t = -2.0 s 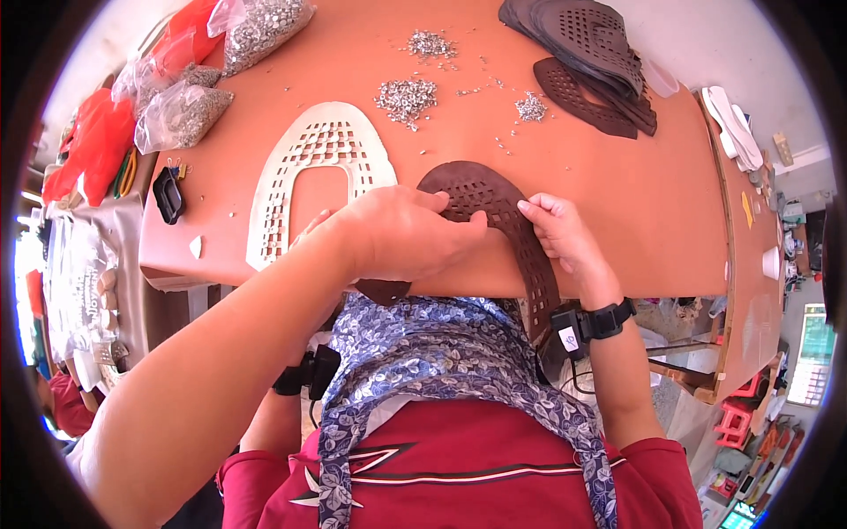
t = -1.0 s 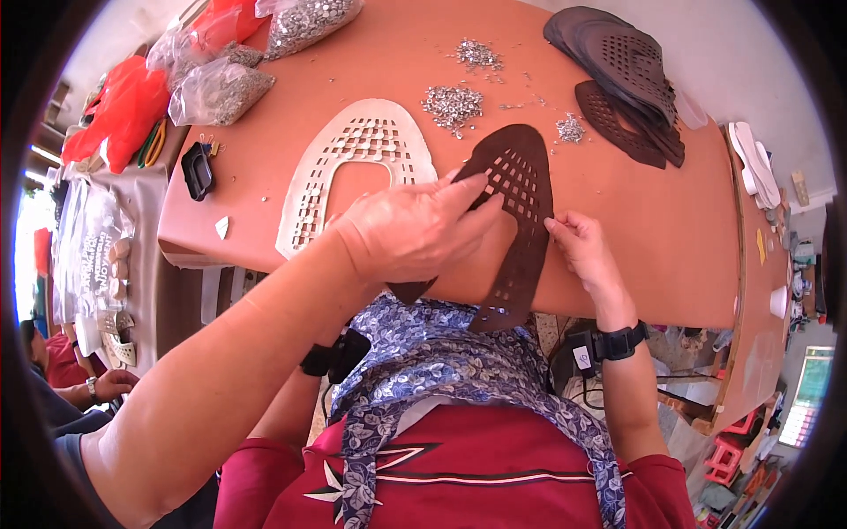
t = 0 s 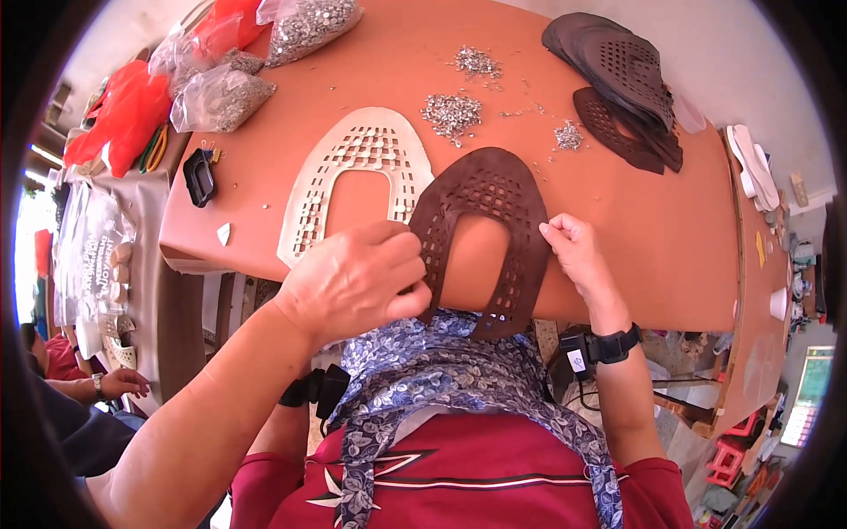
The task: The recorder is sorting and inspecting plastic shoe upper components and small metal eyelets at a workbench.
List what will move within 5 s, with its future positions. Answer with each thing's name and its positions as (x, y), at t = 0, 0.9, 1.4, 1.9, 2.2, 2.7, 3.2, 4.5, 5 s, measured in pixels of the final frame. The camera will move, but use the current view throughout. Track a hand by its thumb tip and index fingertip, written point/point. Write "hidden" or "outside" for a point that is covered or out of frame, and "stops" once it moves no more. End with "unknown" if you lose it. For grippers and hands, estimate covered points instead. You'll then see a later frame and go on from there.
left hand: (398, 291)/(413, 286) (411, 281)/(410, 237) (410, 258)/(400, 216) (407, 258)/(399, 212) (407, 258)/(402, 212) (406, 258)/(402, 212) (414, 242)/(398, 196) (381, 198)/(372, 164) (431, 297)/(433, 260)

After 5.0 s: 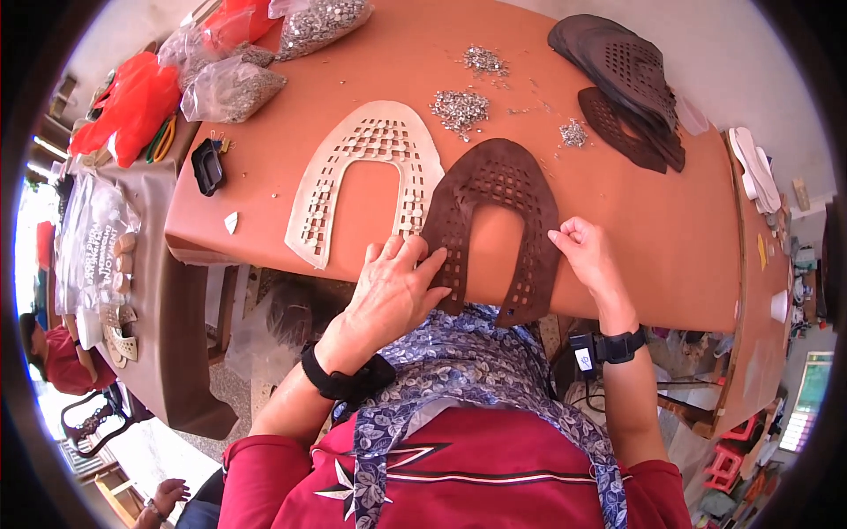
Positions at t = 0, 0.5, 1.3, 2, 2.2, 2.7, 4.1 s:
left hand: (439, 290)/(441, 253) (444, 309)/(450, 271) (491, 268)/(501, 216) (498, 277)/(505, 220) stops

